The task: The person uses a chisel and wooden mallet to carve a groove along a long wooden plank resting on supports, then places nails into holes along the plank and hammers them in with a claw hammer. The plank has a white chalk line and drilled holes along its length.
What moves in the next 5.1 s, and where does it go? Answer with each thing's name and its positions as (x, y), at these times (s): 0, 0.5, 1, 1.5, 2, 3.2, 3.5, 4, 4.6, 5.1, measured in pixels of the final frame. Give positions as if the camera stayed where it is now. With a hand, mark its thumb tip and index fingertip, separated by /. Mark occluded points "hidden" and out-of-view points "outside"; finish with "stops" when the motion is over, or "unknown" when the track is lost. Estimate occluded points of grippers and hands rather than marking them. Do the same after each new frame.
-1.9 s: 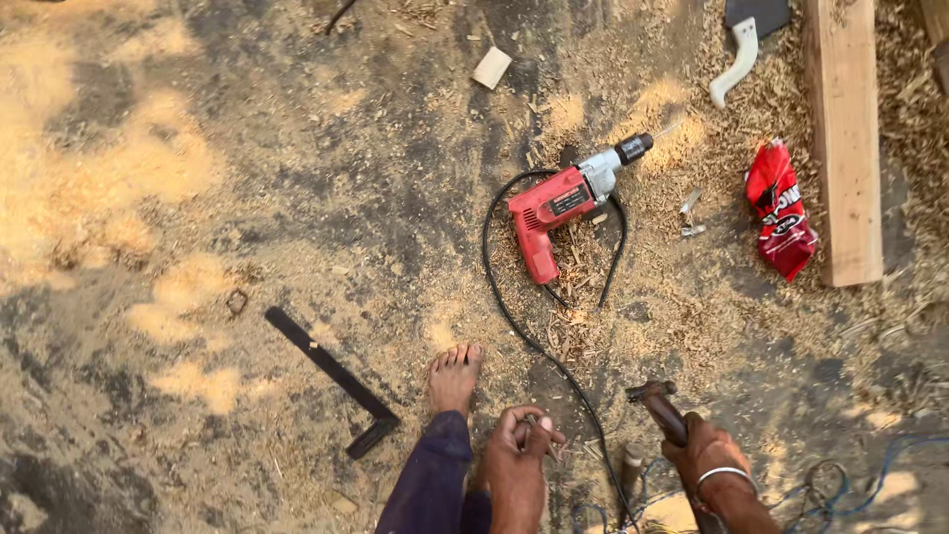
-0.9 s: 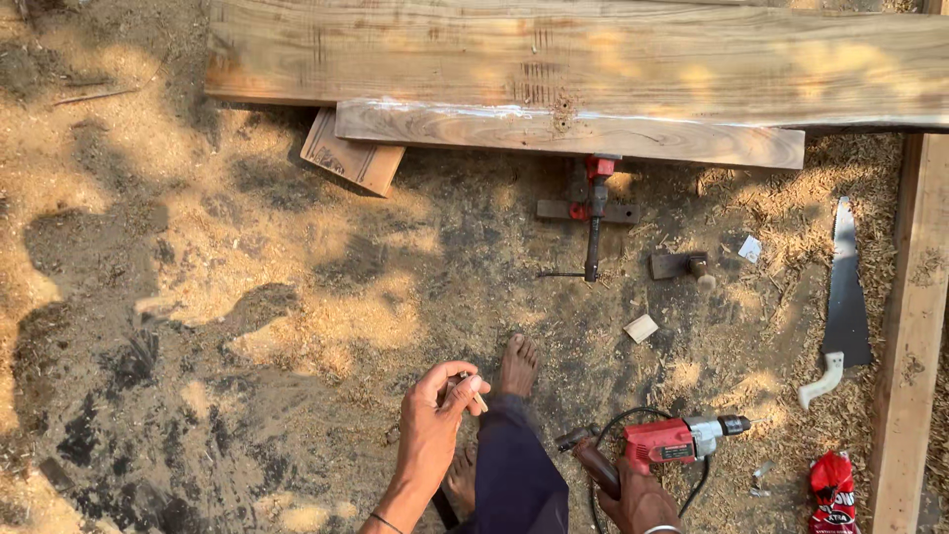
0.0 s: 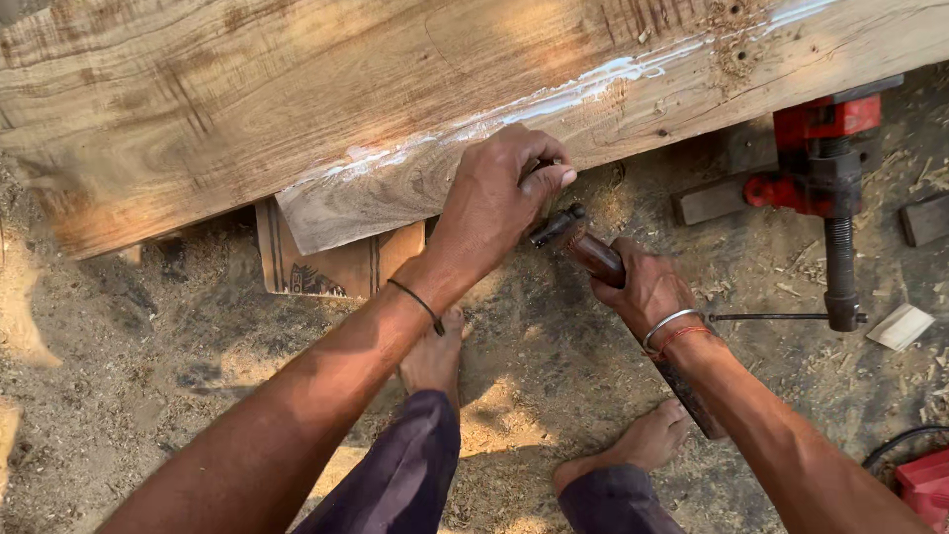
dark-handled hammer: (623, 314) (598, 283) stops
wooden-handled chisel: (623, 279) (684, 265) outside (930, 79) (845, 76) (871, 119) (838, 105) (862, 95) (855, 103) (848, 91)
small wooden peg: (643, 275) (645, 175) (646, 81) (658, 91) (640, 93) (638, 91) (642, 92) (644, 94) stops
left hand: (577, 173)/(566, 160) (580, 90)/(591, 103) (713, 43)/(709, 50) (684, 78)/(659, 82) (673, 66)/(635, 70) (631, 50)/(639, 66) (639, 59)/(639, 71) (641, 65)/(642, 71) (645, 66)/(652, 77) (656, 55)/(653, 66)
right hand: (593, 285)/(609, 263) (697, 213)/(670, 214) outside outside outside/(880, 30) (882, 68)/(878, 81) (905, 54)/(852, 113) (898, 52)/(869, 90) (903, 59)/(852, 115) (941, 71)/(866, 127)

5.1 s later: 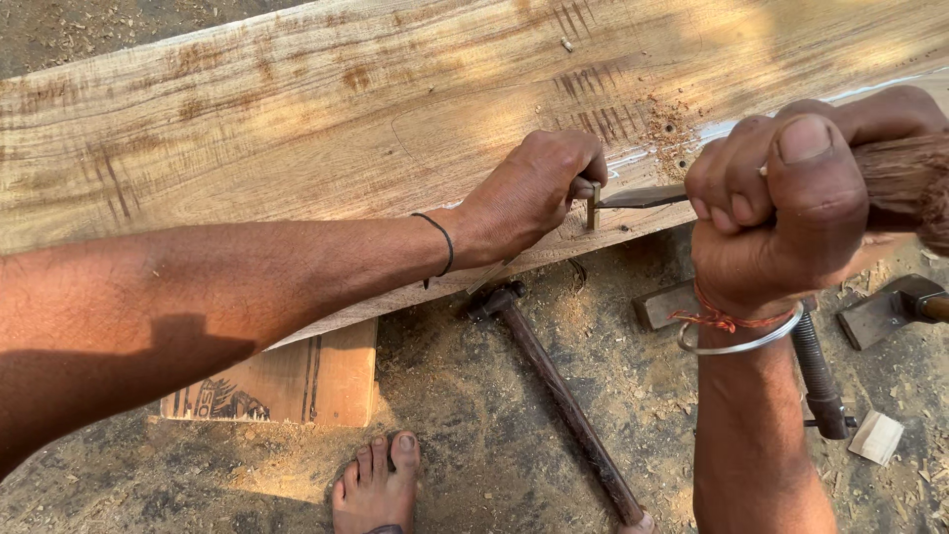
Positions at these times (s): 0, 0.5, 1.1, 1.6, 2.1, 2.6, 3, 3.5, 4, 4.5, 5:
wooden-handled chisel: (771, 185) (770, 182) (790, 177) (750, 169) (745, 163) (783, 164) (739, 154) (730, 144) (812, 157) (758, 161) (796, 155)
left hand: (594, 175)/(592, 184) (593, 184)/(590, 189) (587, 185)/(589, 186) (583, 181)/(588, 183) (576, 183)/(581, 187) (581, 178)/(588, 183) (577, 172)/(590, 175) (576, 165)/(586, 177) (587, 162)/(599, 163) (584, 181)/(585, 180) (594, 174)/(600, 170)
right hand: (846, 162)/(792, 218) (820, 146)/(791, 202) (755, 138)/(759, 162) (779, 135)/(768, 138) (752, 130)/(749, 154) (825, 92)/(785, 165) (734, 131)/(742, 153) (748, 78)/(770, 109) (903, 66)/(852, 178) (787, 130)/(792, 159) (830, 58)/(818, 122)

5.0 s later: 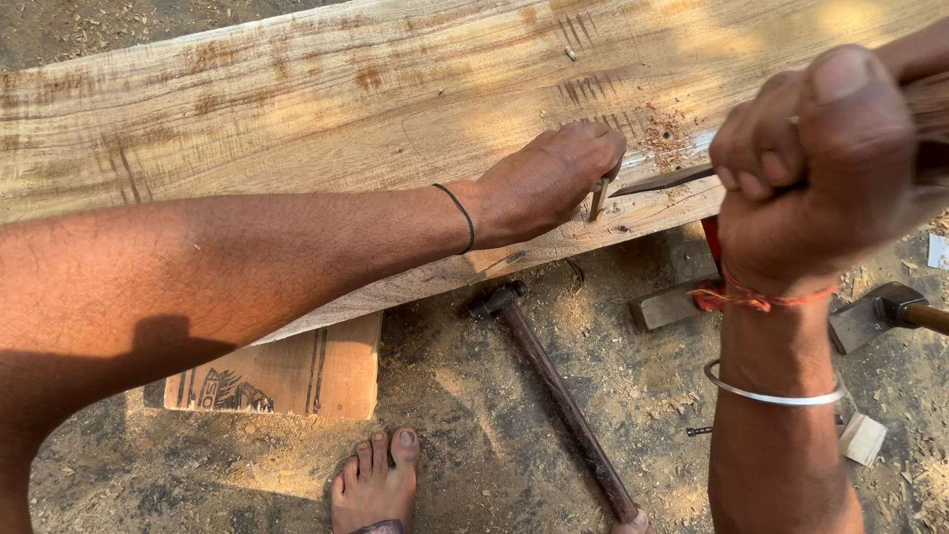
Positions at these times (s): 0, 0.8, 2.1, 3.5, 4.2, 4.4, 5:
wooden-handled chisel: (786, 156) (728, 171) (773, 170) (752, 172) (745, 162) (786, 160) (722, 161)
right hand: (817, 66)/(806, 126) (730, 127)/(741, 146) (779, 118)/(775, 125) (792, 121)/(772, 176) (782, 86)/(761, 145) (789, 116)/(757, 173) (718, 112)/(739, 136)

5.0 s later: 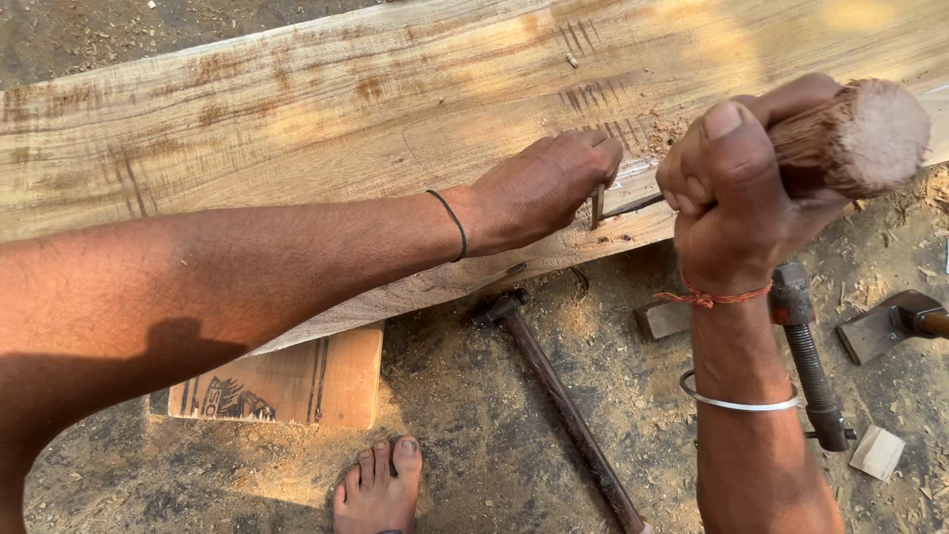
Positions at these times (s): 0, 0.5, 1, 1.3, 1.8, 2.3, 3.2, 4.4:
wooden-handled chisel: (727, 171) (730, 165) (764, 166) (709, 158) (708, 159) (784, 179) (769, 177) (753, 182)
right hand: (722, 120)/(745, 145) (746, 138)/(769, 148) (810, 95)/(789, 165) (703, 119)/(718, 148) (698, 97)/(720, 123) (869, 127)/(831, 211) (754, 118)/(774, 129) (758, 127)/(765, 151)

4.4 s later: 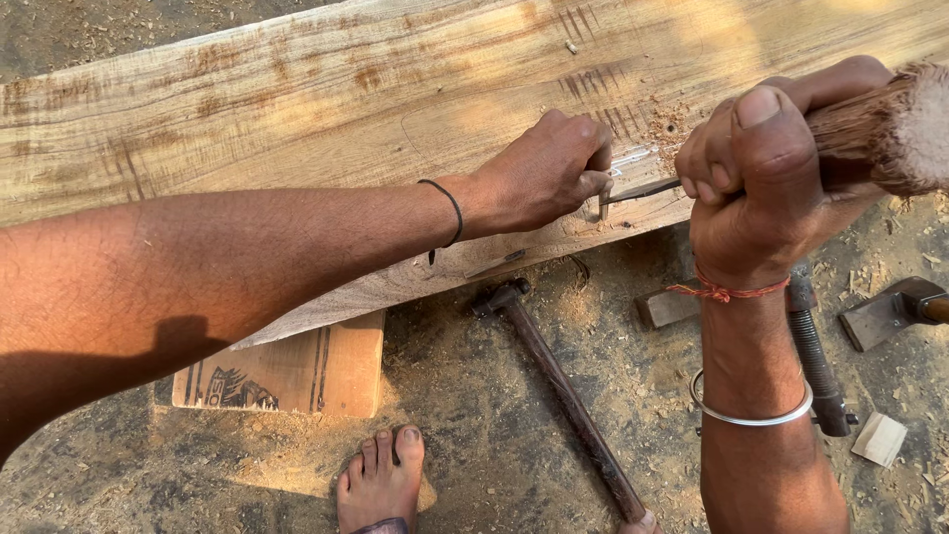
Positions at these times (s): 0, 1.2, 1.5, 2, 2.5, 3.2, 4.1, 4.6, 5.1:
wooden-handled chisel: (756, 163) (773, 173) (777, 173) (763, 168) (736, 166) (746, 171) (763, 173) (776, 168) (735, 164)
left hand: (608, 174)/(588, 183) (617, 175)/(591, 183) (609, 176)/(588, 183) (614, 177)/(589, 184) (610, 183)/(588, 182) (613, 173)/(581, 198) stops
right hand: (761, 107)/(769, 132) (756, 135)/(778, 137) (815, 98)/(802, 135) (783, 98)/(782, 133) (742, 119)/(761, 130) (746, 128)/(761, 148) (793, 126)/(767, 179) (793, 118)/(780, 161) (737, 125)/(744, 140)

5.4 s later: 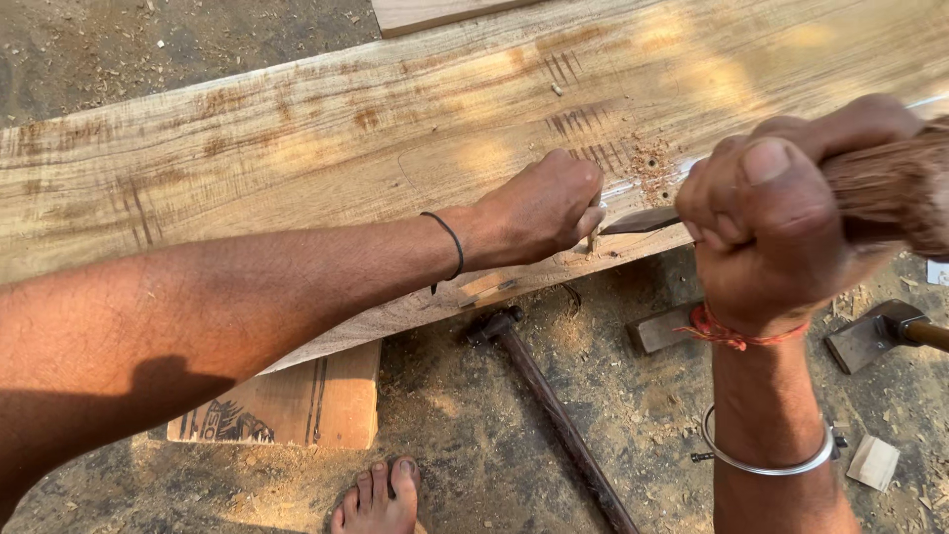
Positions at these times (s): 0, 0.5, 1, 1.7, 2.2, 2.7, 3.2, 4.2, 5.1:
wooden-handled chisel: (764, 200) (712, 213) (687, 206) (776, 201) (729, 200) (701, 210) (740, 202) (723, 209) (764, 208)
left hand: (601, 210)/(564, 230) (600, 208)/(563, 232) (609, 210)/(571, 230) (605, 210)/(562, 228) (606, 208)/(570, 227) (607, 211)/(567, 228) (601, 209)/(565, 226) (588, 217)/(600, 225) (598, 216)/(607, 221)
right hand: (743, 162)/(763, 163) (707, 175)/(717, 191) (690, 165)/(721, 172) (748, 168)/(760, 169) (683, 178)/(702, 198) (694, 146)/(707, 176) (756, 168)/(763, 178) (727, 176)/(734, 194) (796, 153)/(801, 178)

